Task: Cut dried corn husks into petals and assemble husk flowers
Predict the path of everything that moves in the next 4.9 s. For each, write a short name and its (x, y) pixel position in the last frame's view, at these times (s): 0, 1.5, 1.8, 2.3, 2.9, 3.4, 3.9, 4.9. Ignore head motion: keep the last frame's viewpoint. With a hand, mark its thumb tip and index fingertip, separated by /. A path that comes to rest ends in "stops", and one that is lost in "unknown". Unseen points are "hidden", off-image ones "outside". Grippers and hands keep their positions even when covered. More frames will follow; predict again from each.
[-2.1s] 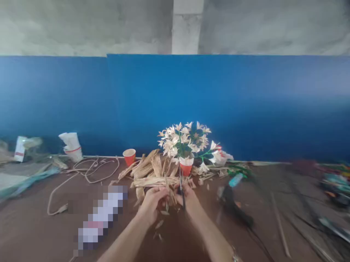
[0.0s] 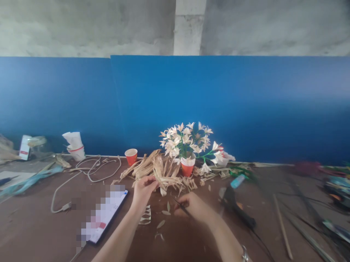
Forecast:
right hand: (175, 215)/(175, 215) (176, 211)/(177, 214) (175, 210)/(177, 214) (172, 211)/(174, 213) (166, 211)/(170, 211) (165, 211)/(169, 210) (164, 210)/(168, 210) (178, 212)/(179, 214)

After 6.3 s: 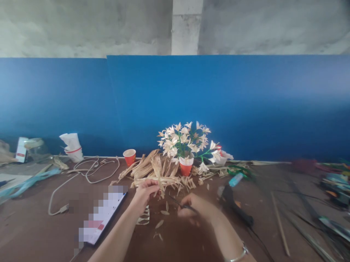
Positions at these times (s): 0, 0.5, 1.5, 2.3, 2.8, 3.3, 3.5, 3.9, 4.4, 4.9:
black-handled scissors: (182, 206) (182, 205) (185, 211) (182, 193) (183, 188) (188, 179) (186, 186) (183, 187) (178, 194) (179, 196)
small corn husk piece: (161, 188) (163, 189) (161, 185) (171, 188) (172, 195) (165, 188) (170, 191) (173, 192) (172, 191) (159, 185)
left hand: (161, 186)/(158, 185) (162, 188)/(160, 187) (161, 183)/(157, 182) (171, 190)/(167, 193) (173, 191)/(169, 198) (166, 187)/(165, 192) (170, 191)/(168, 193) (173, 191)/(171, 195) (175, 194)/(168, 201) (152, 177)/(151, 180)
right hand: (180, 215)/(180, 216) (180, 215)/(180, 216) (184, 222)/(182, 223) (170, 194)/(174, 184) (173, 193)/(176, 185) (193, 190)/(189, 180) (181, 189)/(182, 180) (173, 194)/(175, 186) (174, 199)/(170, 191) (169, 200)/(172, 193)

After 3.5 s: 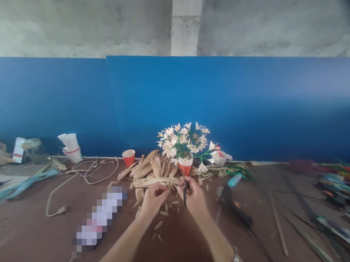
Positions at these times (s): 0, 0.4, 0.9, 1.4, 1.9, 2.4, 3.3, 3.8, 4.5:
black-handled scissors: (185, 186) (182, 188) (177, 195) (178, 197) (171, 202) (172, 197) (181, 189) (182, 188) (171, 204)
small corn husk piece: (170, 191) (172, 193) (171, 192) (158, 186) (163, 191) (162, 190) (169, 191) (169, 194) (159, 185)
left hand: (170, 191)/(168, 194) (173, 191)/(170, 195) (174, 195)/(167, 201) (151, 178)/(151, 181) (160, 182)/(163, 189) (159, 182)/(161, 186) (168, 188)/(166, 190) (167, 187)/(166, 191) (156, 179)/(156, 188)
right hand: (180, 189)/(181, 181) (172, 195)/(175, 187) (173, 200)/(170, 191) (168, 200)/(171, 194) (161, 205)/(162, 203) (162, 200)/(165, 203) (169, 193)/(175, 188) (173, 195)/(175, 188) (161, 211)/(163, 204)

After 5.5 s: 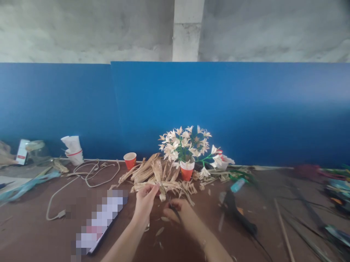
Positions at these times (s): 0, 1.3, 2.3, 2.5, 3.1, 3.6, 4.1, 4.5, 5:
black-handled scissors: (172, 207) (172, 209) (173, 213) (173, 212) (173, 209) (179, 201) (182, 195) (185, 194) (180, 199)
small corn husk piece: (161, 188) (160, 190) (159, 194) (158, 193) (155, 190) (168, 195) (171, 195) stops
left hand: (159, 184)/(159, 194) (157, 183)/(155, 192) (157, 186)/(153, 197) (156, 184)/(153, 193) (151, 181)/(146, 193) (166, 189)/(162, 201) (174, 197)/(169, 204) (171, 195)/(167, 199) (169, 193)/(166, 199)
right hand: (162, 210)/(167, 215) (165, 217)/(169, 221) (169, 224)/(172, 224) (168, 221)/(170, 221) (172, 218)/(172, 220) (170, 201)/(172, 194) (172, 200)/(175, 192) (175, 197)/(177, 191) (173, 203)/(173, 195)

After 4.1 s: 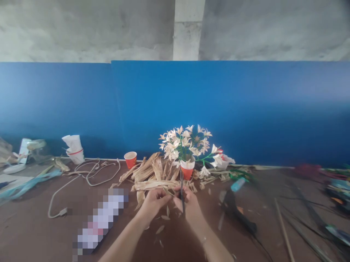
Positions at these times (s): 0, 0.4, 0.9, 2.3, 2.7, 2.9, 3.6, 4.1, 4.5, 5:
black-handled scissors: (182, 194) (186, 193) (180, 198) (183, 195) (185, 192) (186, 192) (182, 196) (173, 204) stops
small corn husk piece: (171, 194) (172, 194) (171, 192) (171, 195) (173, 193) (173, 193) (164, 189) (160, 188) (161, 188) (164, 188)
left hand: (174, 196)/(169, 202) (171, 194)/(167, 198) (170, 192)/(166, 197) (168, 198)/(170, 197) (174, 198)/(173, 203) (174, 198)/(174, 205) (164, 188)/(163, 192) (155, 182)/(153, 185) unknown
right hand: (172, 199)/(175, 191) (175, 196)/(177, 190) (173, 202)/(173, 194) (176, 199)/(177, 190) (172, 198)/(177, 188) (174, 196)/(177, 189) (174, 200)/(174, 195) (171, 211)/(166, 209) (167, 209)/(167, 208) (163, 211)/(167, 209)

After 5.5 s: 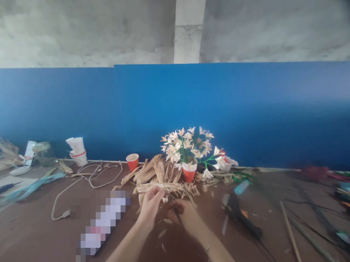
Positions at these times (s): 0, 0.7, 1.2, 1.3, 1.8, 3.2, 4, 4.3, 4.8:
black-handled scissors: (175, 208) (175, 209) (179, 202) (182, 200) (186, 195) (175, 207) (175, 209) (176, 211) (190, 204)
small corn husk piece: (166, 191) (165, 191) (166, 192) (169, 199) (174, 199) (166, 190) (166, 192) (165, 192) (166, 197)
left hand: (164, 191)/(163, 197) (164, 191)/(162, 197) (165, 193)/(162, 198) (167, 197)/(164, 201) (176, 204)/(172, 209) (167, 189)/(164, 198) (167, 192)/(163, 198) (166, 194)/(163, 199) (167, 198)/(165, 198)
right hand: (166, 213)/(167, 212) (168, 215)/(169, 218) (173, 206)/(173, 204) (172, 204)/(174, 196) (175, 203)/(177, 195) (168, 213)/(168, 214) (167, 215)/(170, 218) (170, 217)/(171, 220) (188, 214)/(189, 207)

